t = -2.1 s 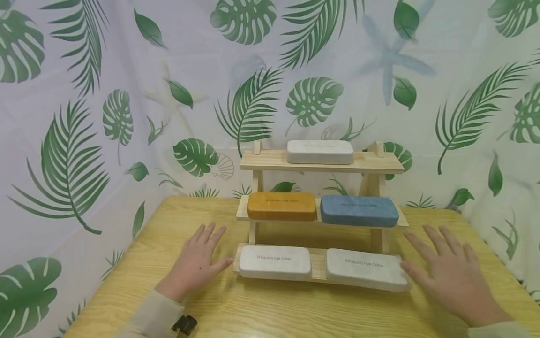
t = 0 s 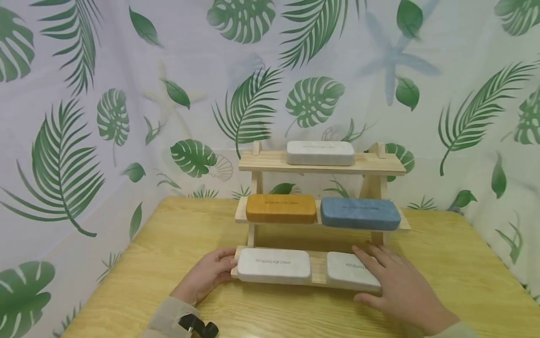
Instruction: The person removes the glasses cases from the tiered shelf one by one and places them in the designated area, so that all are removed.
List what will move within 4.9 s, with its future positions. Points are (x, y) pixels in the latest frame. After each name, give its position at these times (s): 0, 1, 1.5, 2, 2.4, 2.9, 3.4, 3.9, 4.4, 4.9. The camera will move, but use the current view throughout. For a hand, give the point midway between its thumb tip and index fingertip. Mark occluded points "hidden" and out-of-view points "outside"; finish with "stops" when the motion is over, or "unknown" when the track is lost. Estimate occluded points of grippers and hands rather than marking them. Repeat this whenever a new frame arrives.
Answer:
white glasses case: (367, 271) (371, 285) (384, 292) (400, 285) (417, 276) (435, 262) (437, 252) (435, 240) (426, 236) (420, 232)
right hand: (354, 262) (357, 272) (368, 279) (384, 274) (402, 267) (420, 254) (423, 244) (423, 233) (416, 229) (410, 227)

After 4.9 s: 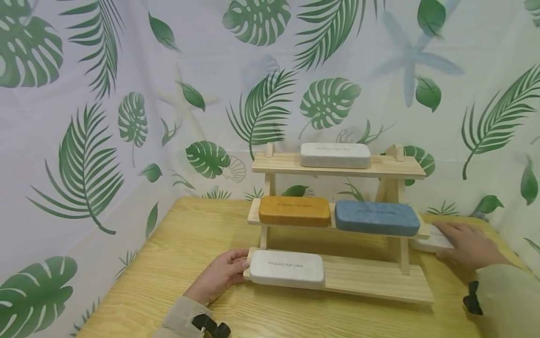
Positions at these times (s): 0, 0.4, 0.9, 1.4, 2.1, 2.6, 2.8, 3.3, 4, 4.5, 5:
right hand: (429, 232) (428, 235) (428, 233) (434, 228) (438, 217) (424, 213) (413, 218) (374, 242) (323, 261) (298, 268) (285, 265)

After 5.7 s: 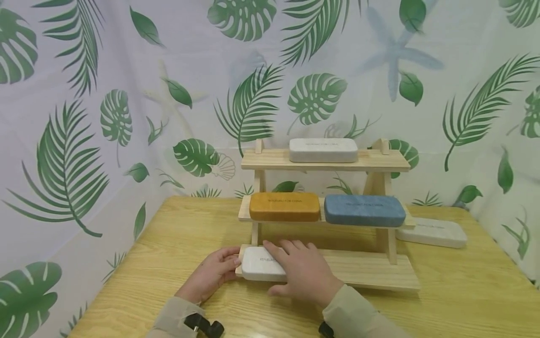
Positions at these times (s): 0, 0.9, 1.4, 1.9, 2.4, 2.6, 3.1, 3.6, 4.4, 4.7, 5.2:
white glasses case: (278, 264) (280, 277) (289, 287) (301, 297) (319, 296) (329, 296) (354, 291) (388, 280) (435, 263) (446, 257) (446, 253)
right hand: (274, 258) (274, 267) (281, 277) (291, 287) (308, 285) (318, 284) (340, 279) (370, 270) (414, 256) (425, 250) (428, 245)

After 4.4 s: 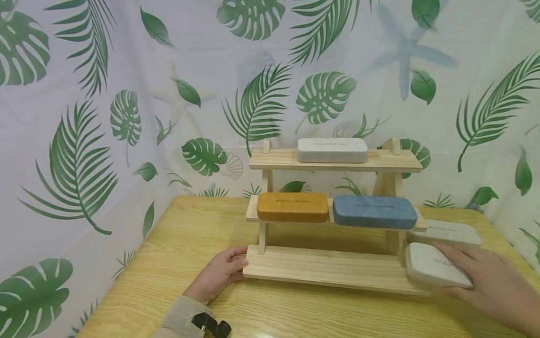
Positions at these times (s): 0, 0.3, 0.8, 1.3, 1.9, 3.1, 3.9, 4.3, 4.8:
white glasses case: (443, 233) (443, 233) (443, 233) (443, 233) (439, 224) (436, 218) stops
white glasses case: (449, 267) (459, 260) (460, 252) (454, 252) (449, 247) (444, 240) (451, 241) stops
right hand: (426, 259) (438, 253) (440, 248) (431, 242) (429, 238) (429, 232) (428, 221) (426, 217) (408, 215)

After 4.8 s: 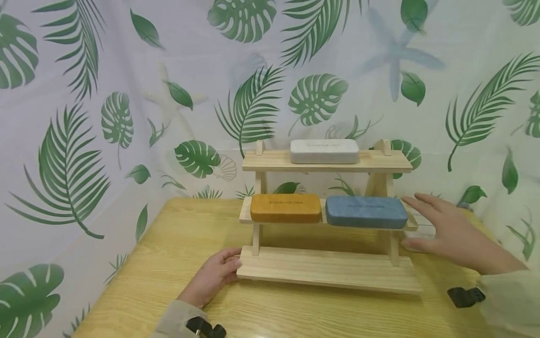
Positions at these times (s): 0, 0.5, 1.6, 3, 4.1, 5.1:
blue glasses case: (366, 211) (366, 211) (366, 210) (368, 214) (375, 226) (397, 236)
right hand: (399, 214) (381, 211) (351, 205) (351, 207) (357, 221) (379, 231)

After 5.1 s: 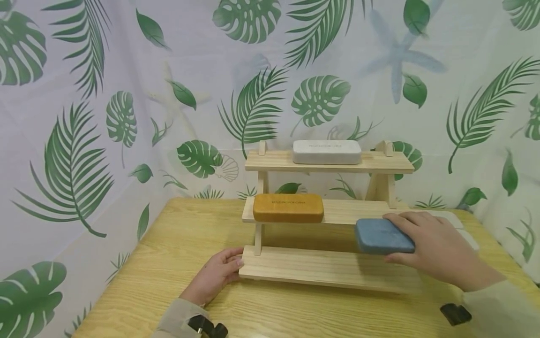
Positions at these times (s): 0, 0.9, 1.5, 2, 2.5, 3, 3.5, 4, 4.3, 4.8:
blue glasses case: (398, 237) (425, 240) (443, 248) (452, 255) (450, 259) (447, 257) (442, 252) stops
right hand: (381, 231) (406, 234) (423, 241) (433, 248) (428, 251) (427, 250) (425, 246) (424, 246) (422, 244) (418, 233)

